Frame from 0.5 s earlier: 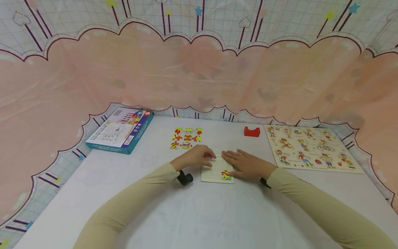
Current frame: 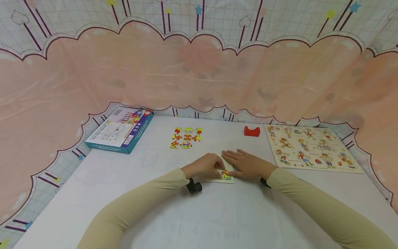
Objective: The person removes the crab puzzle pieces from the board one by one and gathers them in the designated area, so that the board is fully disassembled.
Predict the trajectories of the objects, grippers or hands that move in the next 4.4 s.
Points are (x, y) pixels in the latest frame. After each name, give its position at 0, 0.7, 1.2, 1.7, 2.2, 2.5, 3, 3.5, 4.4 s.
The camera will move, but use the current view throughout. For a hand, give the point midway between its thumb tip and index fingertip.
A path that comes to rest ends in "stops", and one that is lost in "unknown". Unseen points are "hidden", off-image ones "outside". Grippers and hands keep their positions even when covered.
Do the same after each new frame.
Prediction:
yellow crab puzzle piece: (226, 175) (227, 175) (227, 175) (226, 175) (226, 174) (224, 171) (204, 148) (197, 145) (197, 145)
left hand: (218, 174) (218, 176) (220, 175) (221, 174) (220, 174) (217, 170) (198, 150) (192, 146) (191, 146)

